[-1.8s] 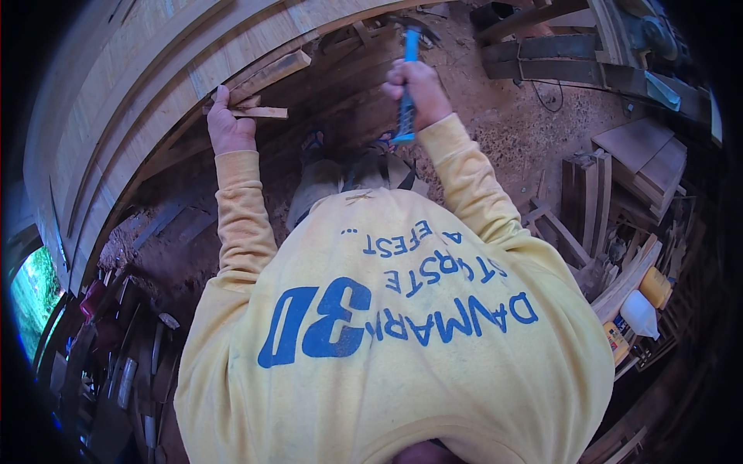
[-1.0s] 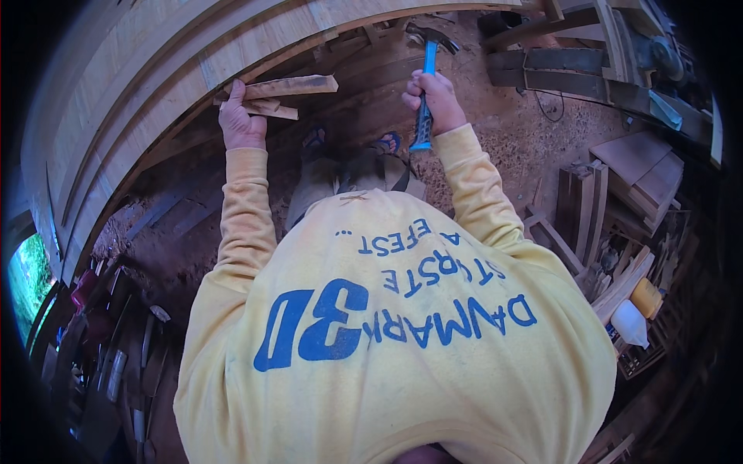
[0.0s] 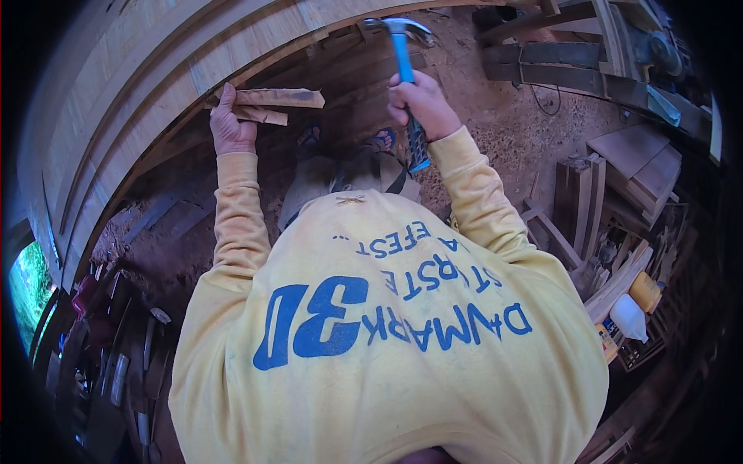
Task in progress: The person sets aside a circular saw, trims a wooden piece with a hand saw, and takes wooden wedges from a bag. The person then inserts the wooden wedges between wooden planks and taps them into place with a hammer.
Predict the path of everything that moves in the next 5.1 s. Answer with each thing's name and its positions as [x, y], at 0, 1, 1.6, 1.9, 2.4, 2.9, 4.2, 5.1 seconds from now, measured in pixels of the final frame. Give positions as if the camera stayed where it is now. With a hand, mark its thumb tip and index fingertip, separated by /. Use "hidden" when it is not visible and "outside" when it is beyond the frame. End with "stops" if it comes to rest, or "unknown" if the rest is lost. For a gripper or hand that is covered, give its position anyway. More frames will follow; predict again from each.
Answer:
claw hammer with blue handle: [406, 77] [411, 99] [424, 114] [435, 177] [389, 228] [353, 234] [322, 151] [334, 158]
bunch of wooden strips: [262, 104] [269, 104] [312, 107] [378, 97] [515, 171] [550, 255] [519, 258] hidden
yellow plastic sack: hidden hidden [516, 260] [516, 260] [516, 260] [516, 260] [496, 246] [493, 244]
left hand: [228, 82]/[227, 78] [226, 79]/[229, 81] [285, 87]/[287, 87] [367, 63]/[367, 63] [539, 154]/[539, 155] [560, 264]/[560, 259] [526, 282]/[528, 275] [514, 232]/[511, 229]
right hand: [396, 84]/[396, 82] [404, 106]/[402, 105] [416, 116]/[416, 120] [428, 171]/[425, 175] [396, 219]/[393, 219] [360, 229]/[356, 224] [321, 140]/[316, 137] [334, 152]/[330, 149]

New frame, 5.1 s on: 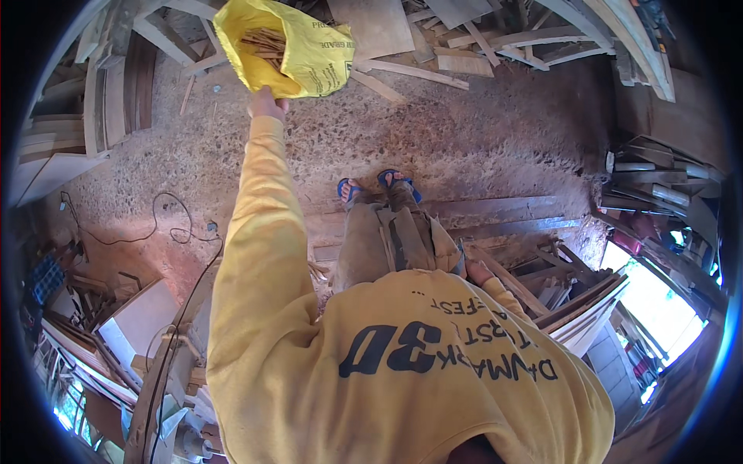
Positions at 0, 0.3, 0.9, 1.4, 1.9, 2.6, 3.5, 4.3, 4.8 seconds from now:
claw hammer with blue handle: [462, 255] [462, 251] [497, 234] [531, 280] [523, 301] [509, 292] [499, 330] [500, 336] [497, 330]
yellow plastic sack: [288, 49] [303, 65] stops
left hand: [263, 82]/[265, 83] [270, 97]/[282, 102] [365, 199]/[361, 211] [556, 218]/[550, 218] [575, 300]/[572, 299] [571, 301]/[569, 301] [540, 314]/[537, 313] [520, 332]/[516, 330] [512, 340]/[508, 337]
right hand: [462, 265]/[461, 263] [463, 260]/[460, 260] [492, 242]/[487, 244] [523, 282]/[518, 283] [522, 299]/[514, 301] [516, 281]/[510, 277] [504, 322]/[502, 323] [506, 328]/[505, 328] [502, 324]/[500, 324]

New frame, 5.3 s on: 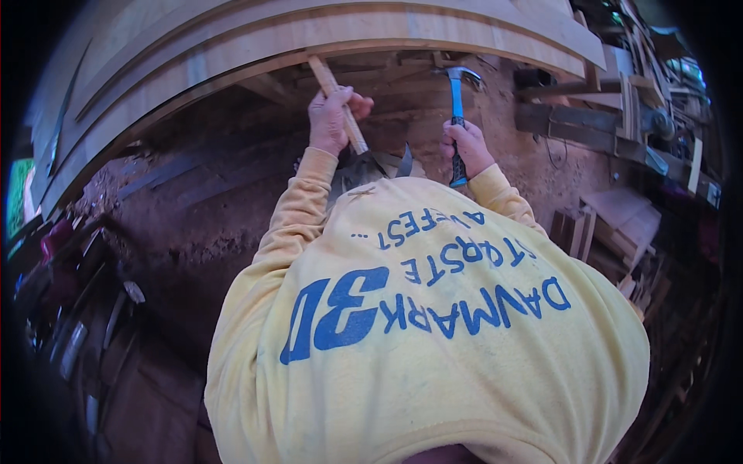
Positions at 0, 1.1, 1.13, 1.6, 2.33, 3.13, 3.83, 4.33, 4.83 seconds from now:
claw hammer with blue handle: [457, 116] [375, 102] [365, 104] [344, 116] [386, 125] [380, 101] [345, 111] [375, 107] [344, 115]
bunch of wooden wedges: [338, 104] [264, 92] [265, 90] [264, 89] [310, 72] [266, 97] [265, 102] stops
left hand: [347, 87]/[344, 87] [249, 66]/[244, 68] [250, 66]/[244, 67] [250, 69]/[247, 69] [295, 50]/[282, 49] [238, 67]/[238, 68] [242, 71]/[240, 70] stops
right hand: [444, 124]/[444, 124] [364, 109]/[368, 113] [350, 113]/[354, 116] [335, 126]/[337, 127] [379, 136]/[377, 135] [368, 112]/[366, 107] [340, 129]/[342, 125] [358, 125]/[359, 123] [330, 136]/[330, 131]

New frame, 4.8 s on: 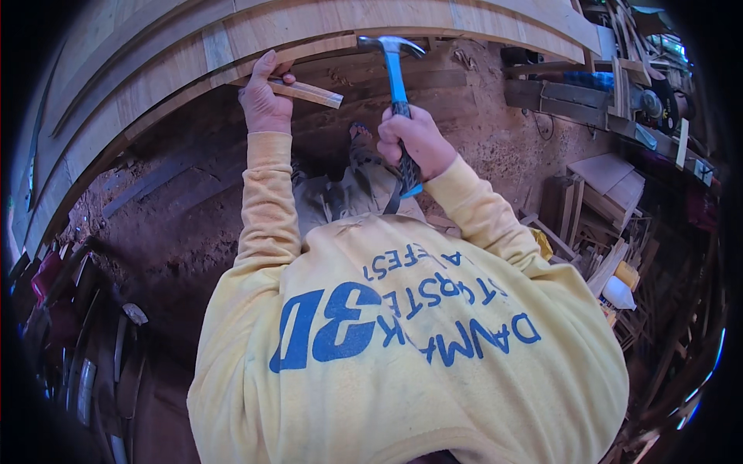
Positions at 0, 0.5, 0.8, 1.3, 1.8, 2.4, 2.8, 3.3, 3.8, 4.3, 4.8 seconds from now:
claw hammer with blue handle: [401, 102] [405, 117] [361, 114] [327, 107] [329, 107] [280, 126] [311, 127] [248, 144] [234, 145] [182, 173] [160, 186]
bunch of wooden wedges: [296, 89] [232, 130] [187, 115] [188, 115] [196, 115] [191, 122] [191, 134] [129, 185] [115, 175] [107, 182] [104, 183]
left hand: [272, 51]/[267, 52] [213, 116]/[210, 112] [156, 96]/[159, 96] [161, 95]/[164, 96] [170, 95]/[163, 93] [172, 98]/[166, 94] [173, 114]/[164, 108] [108, 182]/[107, 170] [90, 165]/[93, 162] [90, 170]/[88, 165] [98, 167]/[91, 159]
right hand: [387, 123]/[385, 118] [400, 131]/[398, 127] [353, 132]/[352, 126] [321, 122]/[320, 120] [319, 118]/[318, 113] [276, 144]/[277, 139] [300, 138]/[305, 141] [246, 163]/[245, 158] [230, 160]/[230, 155] [177, 188]/[178, 182] [159, 211]/[158, 203]

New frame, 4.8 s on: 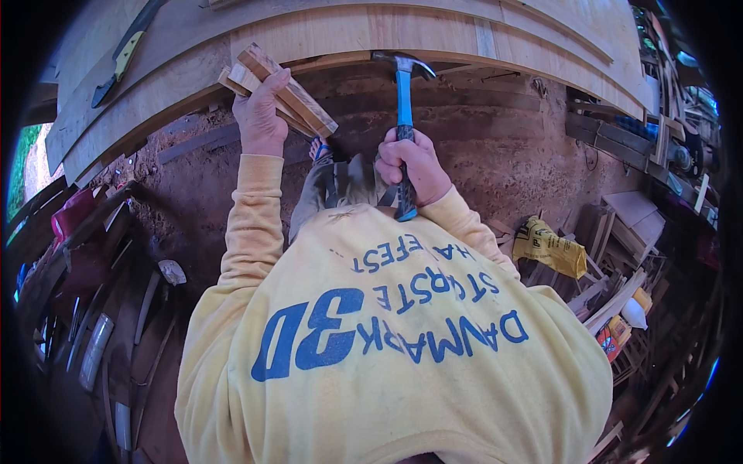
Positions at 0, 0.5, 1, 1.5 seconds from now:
claw hammer with blue handle: [404, 122] [447, 123] [420, 125] [425, 125]
bunch of wooden wedges: [280, 93] [280, 93] [278, 96] [236, 134]
left hand: [286, 70]/[262, 59] [284, 70]/[260, 59] [283, 70]/[259, 60] [219, 119]/[214, 111]
right hand: [392, 146]/[390, 138] [433, 132]/[432, 126] [407, 142]/[406, 136] [417, 140]/[415, 137]

